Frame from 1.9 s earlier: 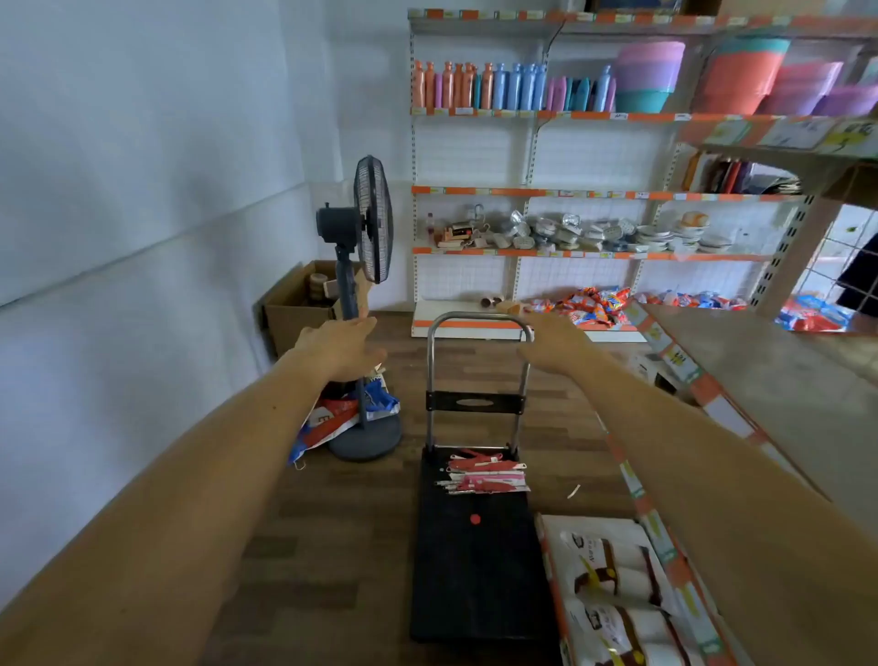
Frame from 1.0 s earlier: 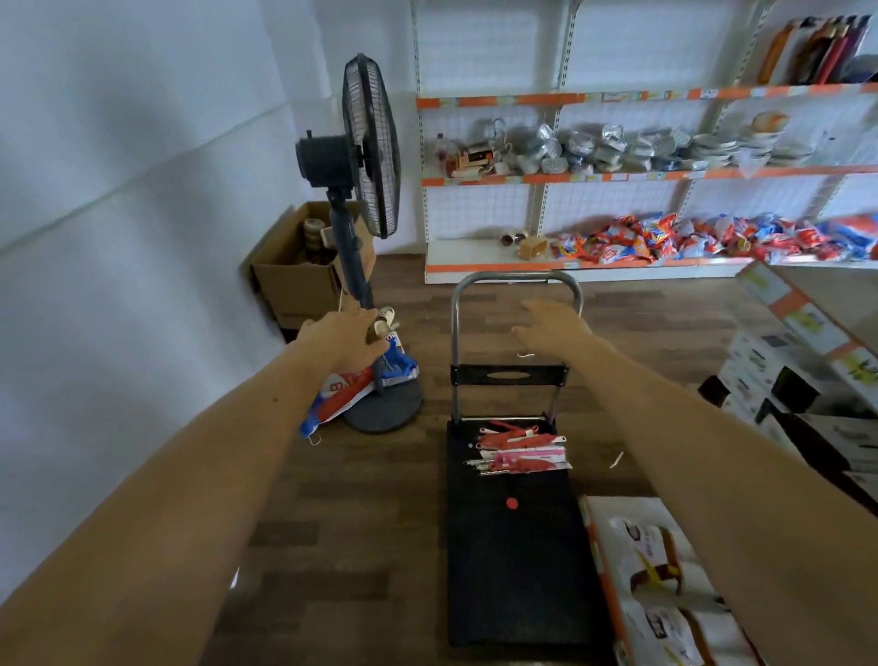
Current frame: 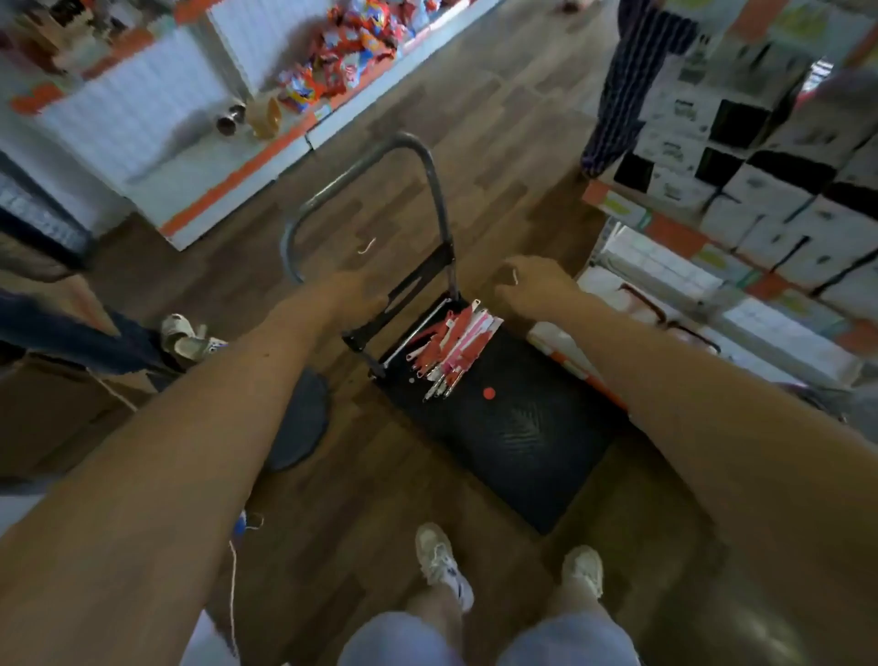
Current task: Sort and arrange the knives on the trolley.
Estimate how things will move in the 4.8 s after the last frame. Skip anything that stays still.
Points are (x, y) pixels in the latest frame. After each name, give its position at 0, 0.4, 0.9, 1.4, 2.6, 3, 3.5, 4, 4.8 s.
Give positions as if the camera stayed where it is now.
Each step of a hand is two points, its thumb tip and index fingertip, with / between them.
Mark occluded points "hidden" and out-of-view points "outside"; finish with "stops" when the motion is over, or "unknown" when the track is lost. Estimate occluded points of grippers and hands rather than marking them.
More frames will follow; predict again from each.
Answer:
red sheathed knife: hidden hidden (473, 351) (473, 351) (486, 366) (535, 403) (580, 452) (570, 452) (560, 445)
red sheathed knife: hidden hidden (457, 329) (457, 329) (470, 346) (515, 384) (553, 427) (552, 443) (549, 434)
left hand: (380, 299)/(369, 280) (466, 342)/(453, 336) (459, 358)/(455, 347) (432, 360)/(427, 357) (472, 361)/(466, 355) (515, 399)/(507, 396) (550, 443)/(542, 438) (549, 457)/(540, 452) (473, 393)/(464, 388)
right hand: (495, 280)/(500, 270) (546, 369)/(556, 352) (512, 397)/(527, 387) (456, 386)/(464, 391) (474, 376)/(484, 380) (523, 413)/(533, 418) (566, 460)/(576, 466) (563, 460)/(570, 469) (499, 400)/(507, 408)

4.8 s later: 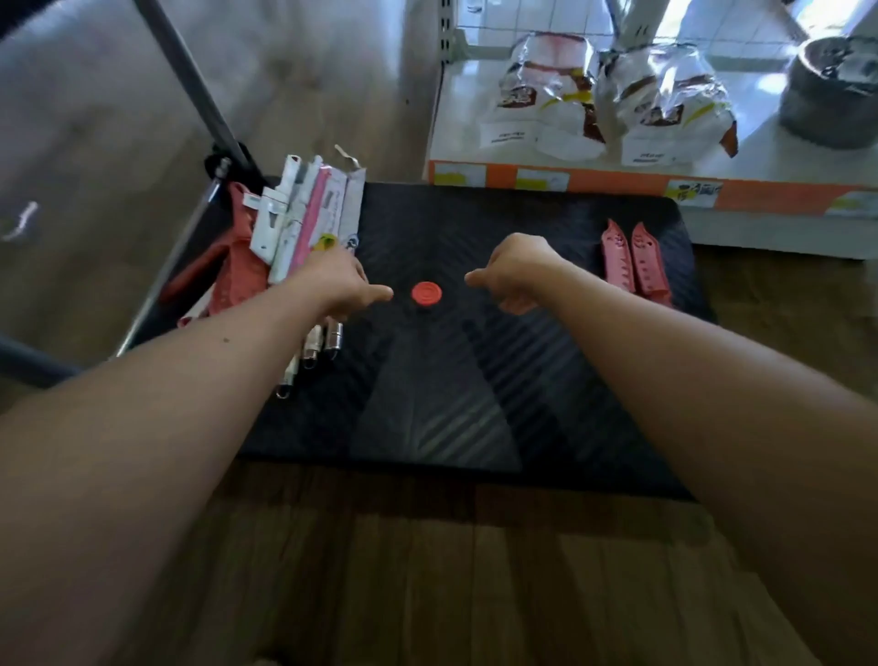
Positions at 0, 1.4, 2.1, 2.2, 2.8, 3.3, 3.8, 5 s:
steel knife in pink sleeve: (351, 227) (367, 255) (477, 241) (492, 254) (558, 272) stops
steel knife in pink sleeve: (329, 227) (337, 260) (409, 250) (430, 250) (524, 271) (528, 280) (538, 274) (538, 274)
steel knife in pink sleeve: (309, 233) (309, 233) (309, 233) (309, 233) (309, 233) (309, 233) (309, 233) (299, 281)
left hand: (394, 287)/(367, 300) (331, 319)/(305, 317) (406, 303)/(396, 303) (430, 303)/(419, 305) (529, 326)/(525, 332) (527, 303)/(498, 293) (393, 307)/(369, 295) (197, 233)/(197, 202)
right hand: (463, 271)/(487, 283) (347, 288)/(359, 286) (461, 289)/(475, 289) (480, 297)/(495, 295) (551, 312)/(569, 309) (567, 296)/(576, 307) (447, 282)/(459, 278) (266, 309)/(290, 315)

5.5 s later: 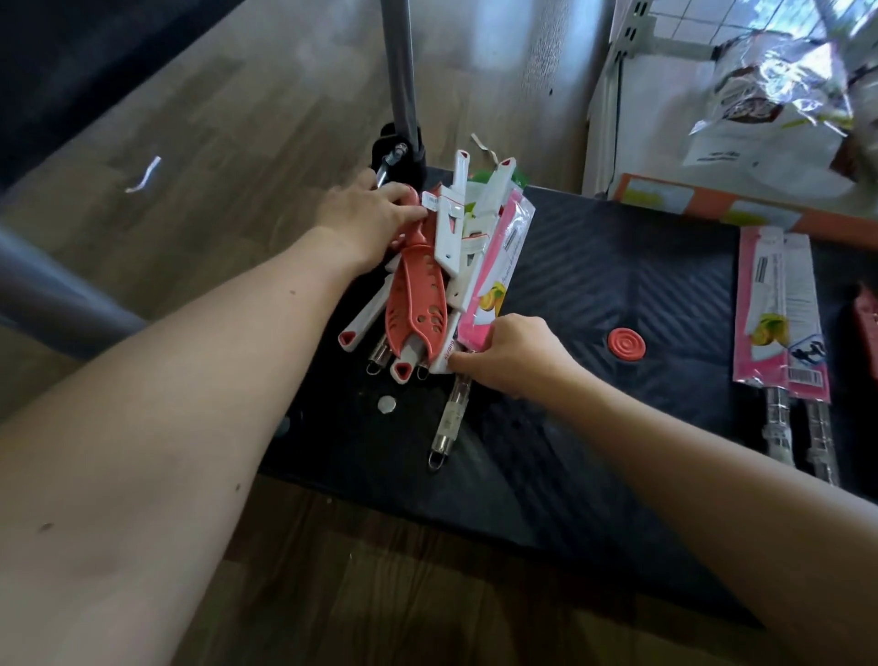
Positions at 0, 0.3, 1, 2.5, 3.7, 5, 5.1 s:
red sheathed knife: (868, 330) (868, 330) (868, 330) (868, 330) (858, 391) (854, 342) (854, 342)
red sheathed knife: (424, 275) (424, 277) (513, 206) (801, 331) outside outside outside
steel knife in pink sleeve: (484, 305) (486, 307) (594, 306) (780, 347) stops
left hand: (396, 225)/(427, 199) (399, 235)/(420, 214) (444, 217)/(438, 204) (834, 365)/(792, 364) outside (433, 308)/(421, 259) (416, 307)/(409, 265)
right hand: (444, 350)/(482, 367) (440, 374)/(485, 381) (579, 373)/(597, 387) outside outside (489, 317)/(483, 289) (492, 319)/(484, 290)

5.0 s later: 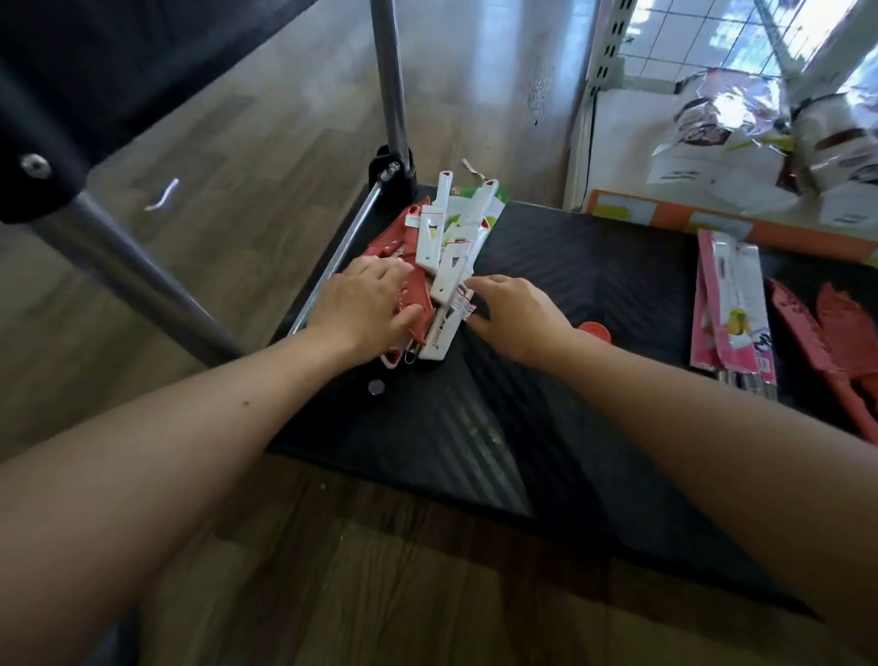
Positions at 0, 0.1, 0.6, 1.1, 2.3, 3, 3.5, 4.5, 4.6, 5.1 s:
red sheathed knife: (845, 336) (845, 336) (845, 336) (845, 336) (845, 336) (845, 336) (845, 336) (845, 336) (845, 336) (870, 372)
red sheathed knife: (416, 282) (416, 282) (416, 282) (416, 282) (483, 322) (539, 313) (566, 292) (679, 333) (707, 341) (823, 365)
white sheathed knife: (462, 243) (462, 243) (462, 243) (462, 243) (523, 324) (620, 313) (650, 345) (641, 331) stops
left hand: (418, 300)/(409, 259) (403, 299)/(398, 264) (399, 250)/(414, 209) (399, 233)/(420, 197) (435, 286)/(452, 282) (478, 305)/(498, 292) (561, 307)/(553, 317) (687, 358)/(698, 369) (719, 368)/(728, 379) (847, 387)/(863, 403)
right hand: (468, 309)/(464, 286) (471, 312)/(465, 288) (482, 276)/(456, 241) (492, 233)/(456, 198) (561, 282)/(532, 277) (653, 333)/(667, 343) (636, 356)/(662, 377) (758, 348)/(752, 329) (782, 366)/(778, 338) outside

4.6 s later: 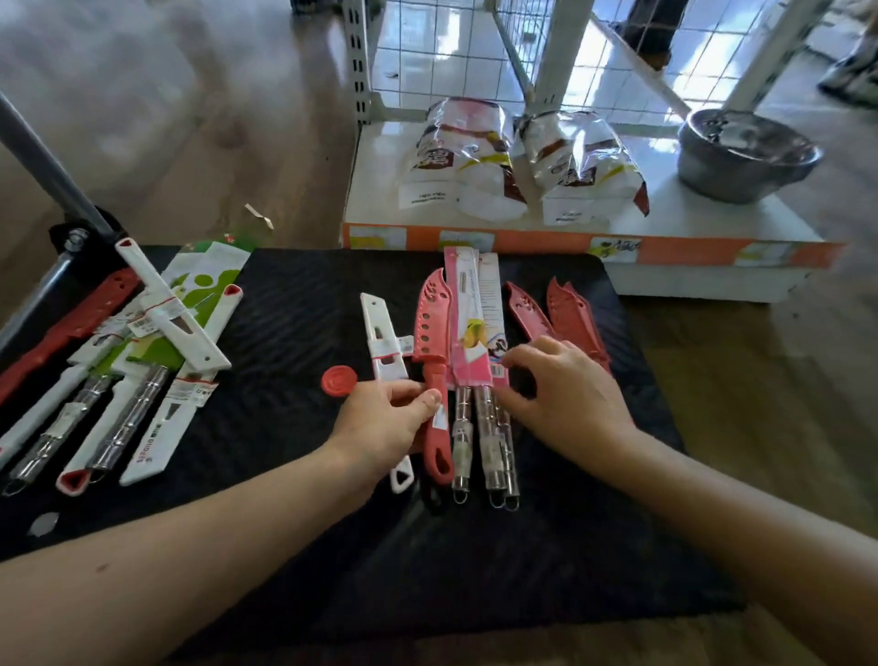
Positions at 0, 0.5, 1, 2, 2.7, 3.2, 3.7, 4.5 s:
red sheathed knife: (575, 331) (585, 355) (589, 356) (592, 352) (536, 336) stops
red sheathed knife: (434, 364) (545, 358) (552, 357) (560, 345) stops
white sheathed knife: (170, 308) (170, 308) (170, 308) (170, 308) (170, 308) (170, 308) (191, 318) (194, 320)
left hand: (437, 392)/(448, 401) (559, 377)/(571, 389) (589, 395)/(574, 376) (592, 426)/(557, 347) (214, 420)/(190, 353) (145, 381)/(144, 323) (166, 302)/(186, 260) (134, 327)/(169, 299)
right hand: (491, 375)/(493, 345) (607, 371)/(608, 360) (614, 384)/(615, 368) (591, 370)/(589, 357) (317, 384)/(316, 370) (221, 379)/(211, 363) (226, 323)/(185, 298) (231, 333)/(220, 333)

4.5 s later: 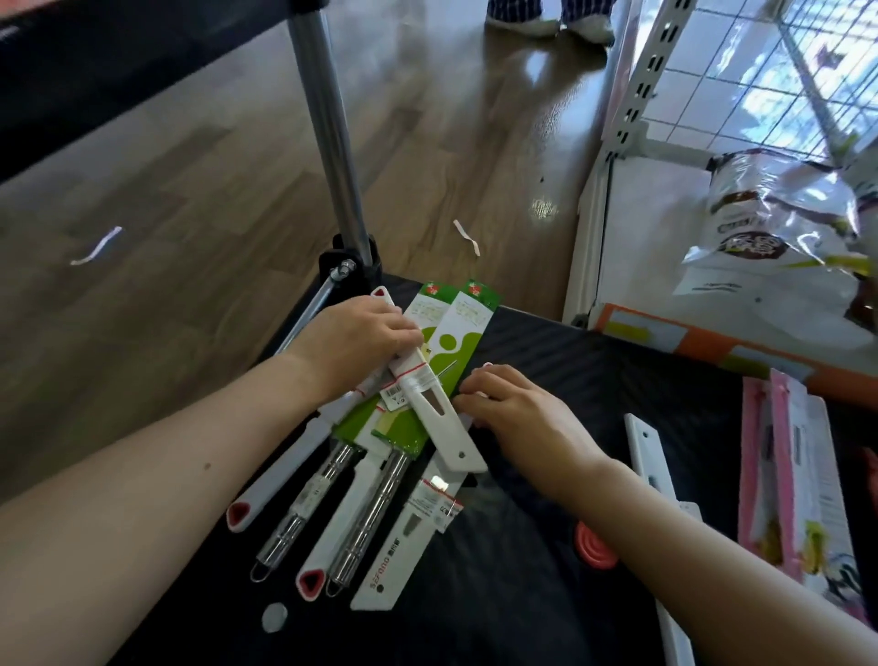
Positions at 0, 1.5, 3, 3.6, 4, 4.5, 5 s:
white sheathed knife: (423, 384) (562, 545) (606, 655) (579, 650) stops
white sheathed knife: (436, 492) (598, 543) (659, 599) (633, 602) stops
left hand: (366, 378)/(408, 358) (495, 479)/(515, 469) (607, 596)/(561, 571) (416, 556)/(412, 480) (324, 555)/(315, 472) (340, 520)/(327, 459) (320, 500)/(349, 466)
right hand: (473, 429)/(453, 417) (611, 532)/(606, 505) (643, 636)/(644, 563) (518, 649)/(510, 561) (406, 534)/(439, 518) (363, 481)/(395, 533) (372, 487)/(392, 506)

